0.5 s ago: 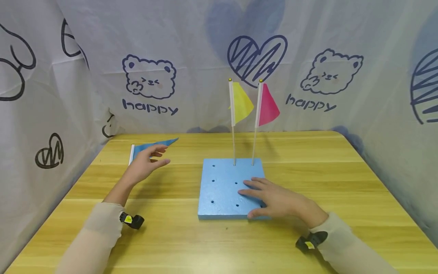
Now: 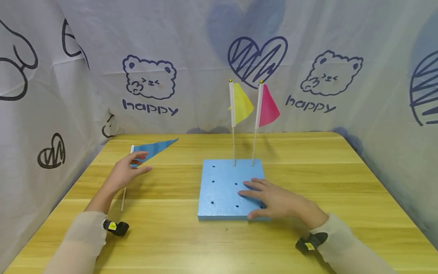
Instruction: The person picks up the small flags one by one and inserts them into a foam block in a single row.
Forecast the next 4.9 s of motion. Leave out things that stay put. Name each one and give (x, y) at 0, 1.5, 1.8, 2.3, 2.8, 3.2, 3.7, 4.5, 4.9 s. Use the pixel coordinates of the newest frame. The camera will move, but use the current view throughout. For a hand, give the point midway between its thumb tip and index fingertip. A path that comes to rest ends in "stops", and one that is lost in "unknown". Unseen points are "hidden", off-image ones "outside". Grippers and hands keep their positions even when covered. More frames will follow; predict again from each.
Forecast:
blue triangular flag on a white stick: (140, 157) (138, 157) (138, 157) (140, 158) (146, 162) (147, 161) (142, 151) (145, 143) (148, 140)
left hand: (153, 159) (135, 174) (132, 176) (129, 178) (129, 182) (129, 182) (127, 174) (135, 166) (139, 163)

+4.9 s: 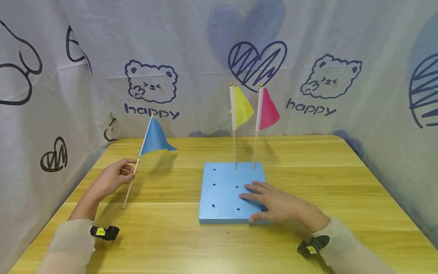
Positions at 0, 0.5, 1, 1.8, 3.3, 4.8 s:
blue triangular flag on a white stick: (149, 143) (153, 138) (164, 127) (178, 117) (209, 114) hidden
left hand: (140, 166) (146, 162) (159, 152) (179, 143) (208, 138) unknown

